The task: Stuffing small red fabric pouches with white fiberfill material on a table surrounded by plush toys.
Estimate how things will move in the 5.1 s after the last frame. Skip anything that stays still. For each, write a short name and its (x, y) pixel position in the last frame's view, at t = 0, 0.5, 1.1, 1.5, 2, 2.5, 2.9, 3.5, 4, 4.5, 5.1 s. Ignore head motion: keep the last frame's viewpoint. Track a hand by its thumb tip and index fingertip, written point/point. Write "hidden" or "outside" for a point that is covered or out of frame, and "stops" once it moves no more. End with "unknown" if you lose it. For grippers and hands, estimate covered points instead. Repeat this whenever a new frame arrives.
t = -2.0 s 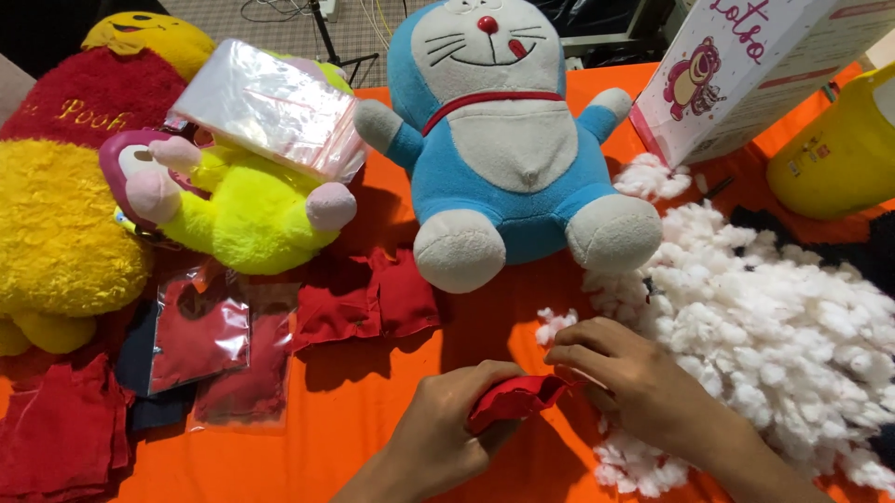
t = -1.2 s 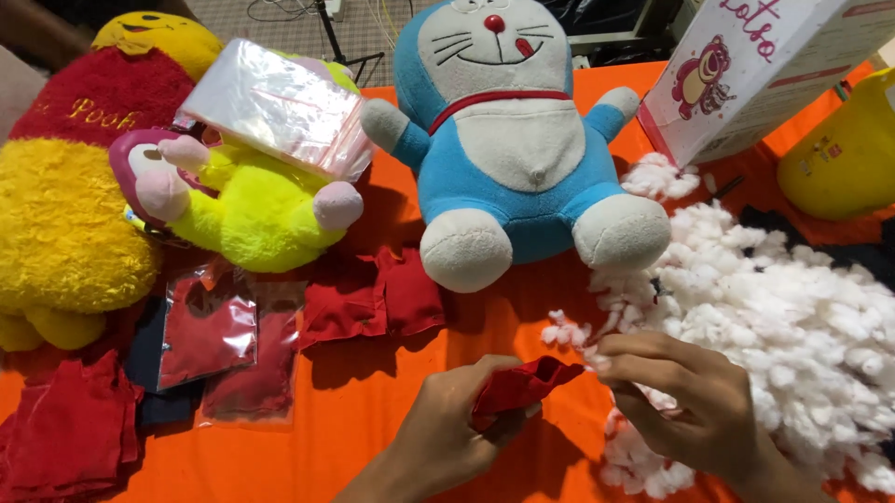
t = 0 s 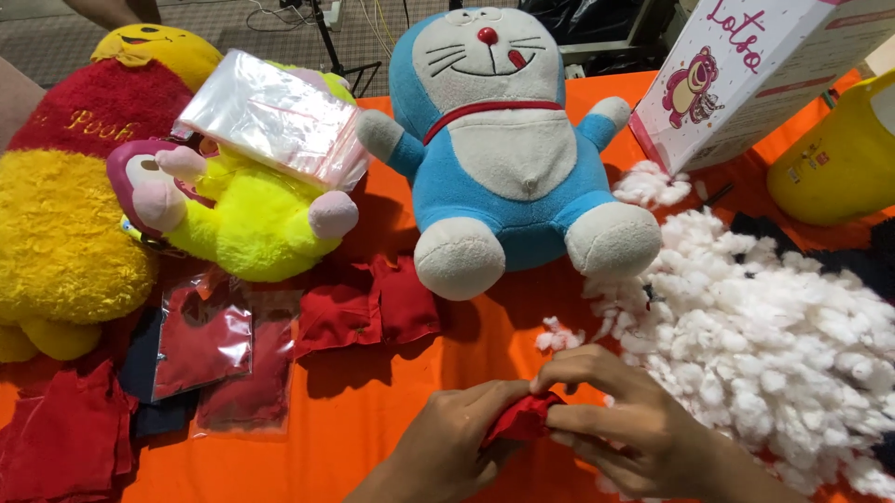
small red fabric pouch: (523, 418) (529, 420) (528, 417) (525, 415) (523, 416) (523, 407) (523, 404) (527, 411) (535, 409) (533, 406) (530, 397)
left hand: (530, 430)/(538, 390) (537, 433)/(541, 398) (537, 433)/(540, 398) (525, 427)/(535, 393) (529, 424)/(535, 399) (532, 426)/(525, 415) (537, 426)/(538, 385) (550, 434)/(541, 420) (527, 412)/(522, 416) (527, 409)/(518, 412) (524, 393)/(520, 403)
right hand: (564, 436)/(549, 425) (568, 428)/(560, 417) (557, 430)/(562, 406) (561, 434)/(550, 423) (542, 450)/(535, 450) (550, 443)/(532, 426) (562, 428)/(538, 427) (561, 439)/(541, 438) (583, 372)/(552, 321) (599, 370)/(570, 342) (595, 366)/(580, 345)

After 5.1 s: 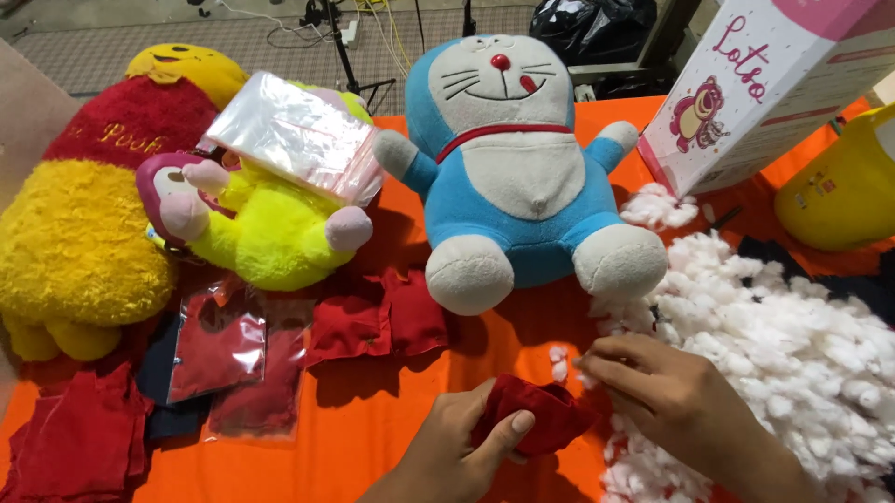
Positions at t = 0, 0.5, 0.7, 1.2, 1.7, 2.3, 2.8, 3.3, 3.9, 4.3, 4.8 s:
small red fabric pouch: (536, 415) (540, 417) (541, 416) (530, 420) (529, 437) (525, 437) (528, 432) (521, 429) (523, 417) (527, 433) (517, 403)
left hand: (529, 411)/(525, 421) (536, 416)/(532, 420) (534, 414)/(530, 421) (542, 440)/(541, 414) (531, 452)/(541, 411) (529, 450)/(538, 416) (542, 455)/(539, 425) (542, 451)/(530, 429) (524, 439)/(535, 401) (537, 447)/(539, 409) (518, 416)/(525, 384)
right hand: (601, 386)/(585, 364) (581, 387)/(569, 353) (587, 384)/(578, 352) (584, 388)/(575, 365) (578, 438)/(558, 424) (559, 461)/(562, 446) (564, 446)/(561, 420) (566, 449)/(558, 424) (586, 444)/(572, 403) (577, 432)/(566, 415) (630, 361)/(648, 311)

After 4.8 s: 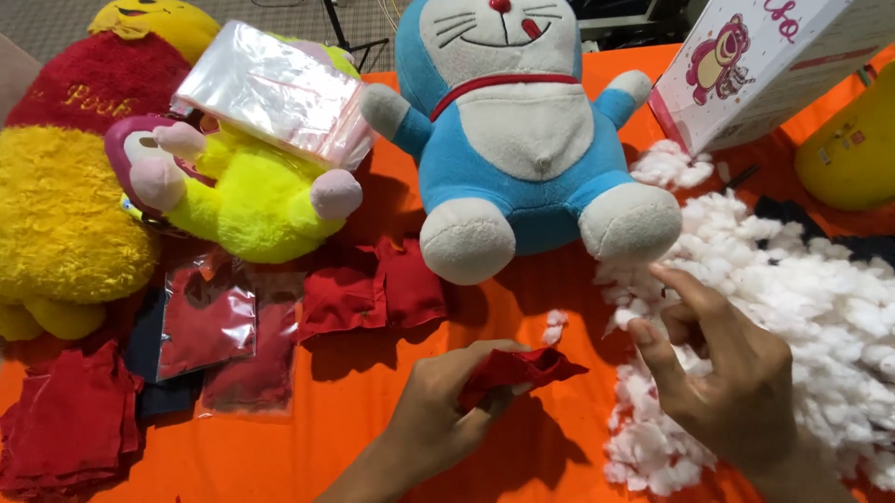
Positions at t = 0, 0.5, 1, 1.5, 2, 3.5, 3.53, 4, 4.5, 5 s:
small red fabric pouch: (517, 372) (538, 401) (540, 405) (537, 399) (537, 405) (515, 381) (515, 383) (514, 376) (521, 380) (525, 389)
left hand: (519, 385)/(526, 353) (543, 410)/(542, 375) (538, 420)/(547, 384) (535, 407)/(547, 373) (521, 418)/(556, 382) (524, 398)/(524, 379) (525, 399)/(525, 378) (522, 390)/(524, 371) (527, 395)/(529, 372) (535, 409)/(544, 374)
right hand: (637, 327)/(658, 273) (570, 422)/(561, 412) (587, 417)/(584, 425) (575, 418)/(578, 398) (578, 414)/(598, 418) (573, 356)/(561, 344) (573, 356)/(562, 342) (606, 351)/(572, 324) (600, 361)/(574, 331) (590, 387)/(574, 369)

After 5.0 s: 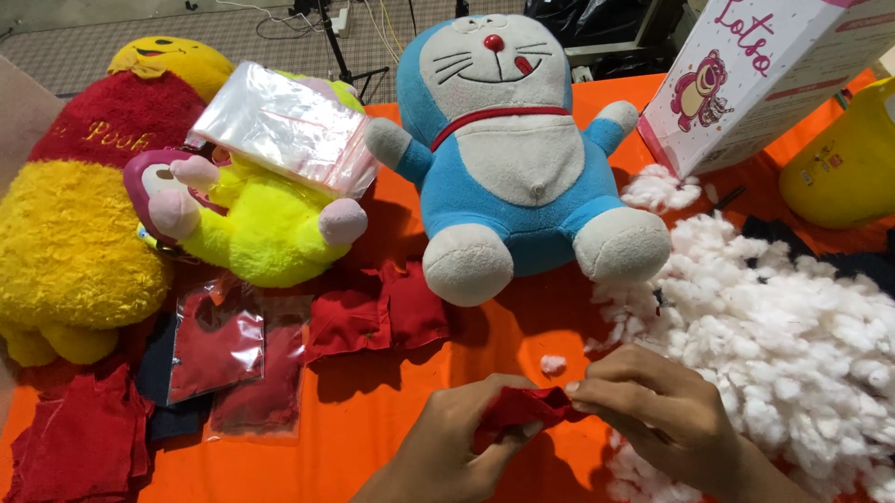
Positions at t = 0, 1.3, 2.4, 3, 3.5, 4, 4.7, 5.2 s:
small red fabric pouch: (526, 409) (535, 422) (539, 437) (547, 428) (544, 429) (539, 427) (524, 399) (524, 398)
left hand: (536, 429)/(544, 394) (534, 432)/(539, 395) (538, 448)/(544, 411) (546, 441)/(554, 402) (547, 444)/(551, 409) (535, 438)/(554, 409) (526, 422)/(534, 391) (529, 416)/(527, 392)
right hand: (588, 407)/(572, 389) (554, 464)/(556, 438) (547, 480)/(526, 441) (565, 446)/(566, 435) (567, 430)/(586, 430) (568, 426)/(578, 432) (587, 427)/(579, 373) (597, 371)/(573, 357)

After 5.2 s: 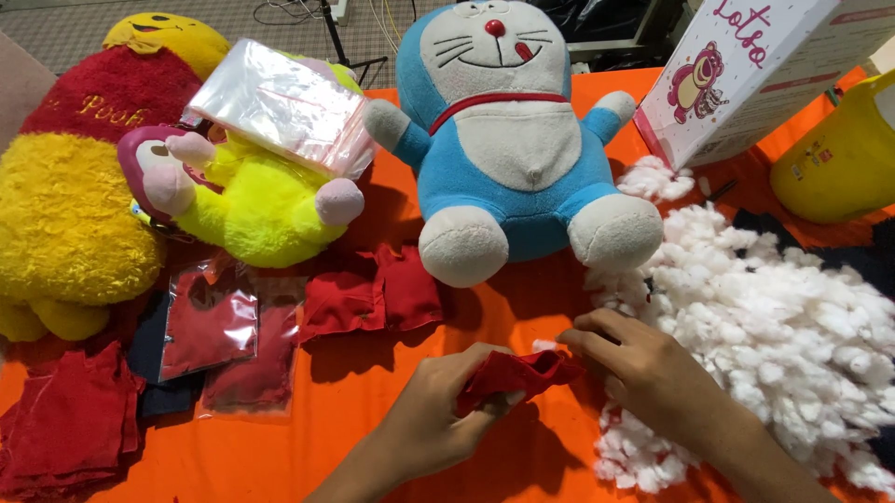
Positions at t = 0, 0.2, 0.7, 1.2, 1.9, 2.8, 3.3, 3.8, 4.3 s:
small white fiberfill tuft: (545, 345) (547, 344) (558, 366) hidden hidden hidden hidden hidden hidden
left hand: (520, 395)/(518, 372) (519, 393)/(518, 364) (527, 402)/(533, 362) (518, 407)/(536, 368) (531, 413)/(537, 362) (512, 398)/(513, 356) (523, 412)/(505, 397) (514, 403)/(509, 365) (513, 394)/(510, 346)
right hand: (586, 356)/(564, 341) (582, 362)/(566, 339) (566, 387)/(559, 367) (570, 400)/(562, 381) (555, 407)/(553, 383) (536, 327)/(538, 296) (537, 305)/(550, 296) (556, 308)/(533, 287) (545, 376)/(534, 363)

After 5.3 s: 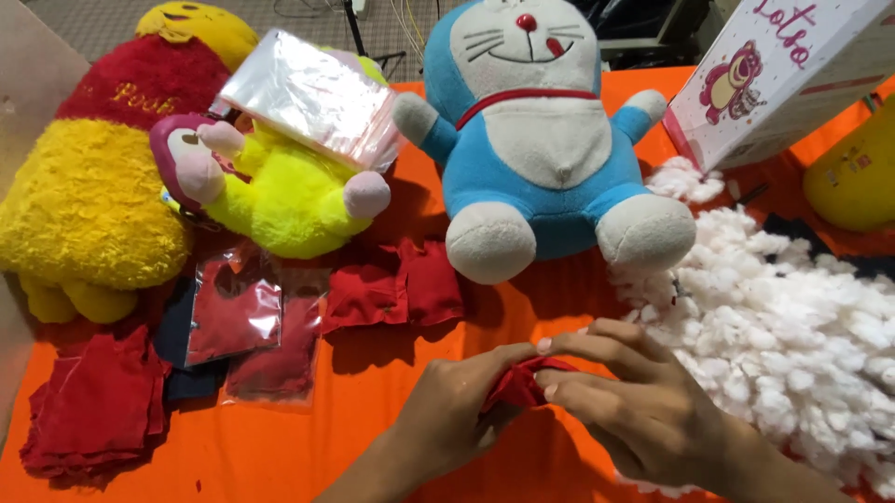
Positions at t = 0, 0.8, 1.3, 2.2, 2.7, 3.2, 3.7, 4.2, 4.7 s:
left hand: (527, 396)/(538, 348) (540, 401)/(541, 360) (543, 412)/(529, 375) (546, 407)/(534, 369) (552, 408)/(542, 373) (547, 407)/(542, 371) (550, 407)/(542, 374) (544, 395)/(537, 368) (541, 405)/(541, 373)
right hand: (577, 404)/(553, 395) (592, 411)/(561, 391) (588, 418)/(559, 400) (616, 398)/(607, 371) (616, 365)/(610, 320) (635, 361)/(618, 334) (633, 357)/(596, 334) (620, 356)/(597, 333) (589, 369)/(586, 354)

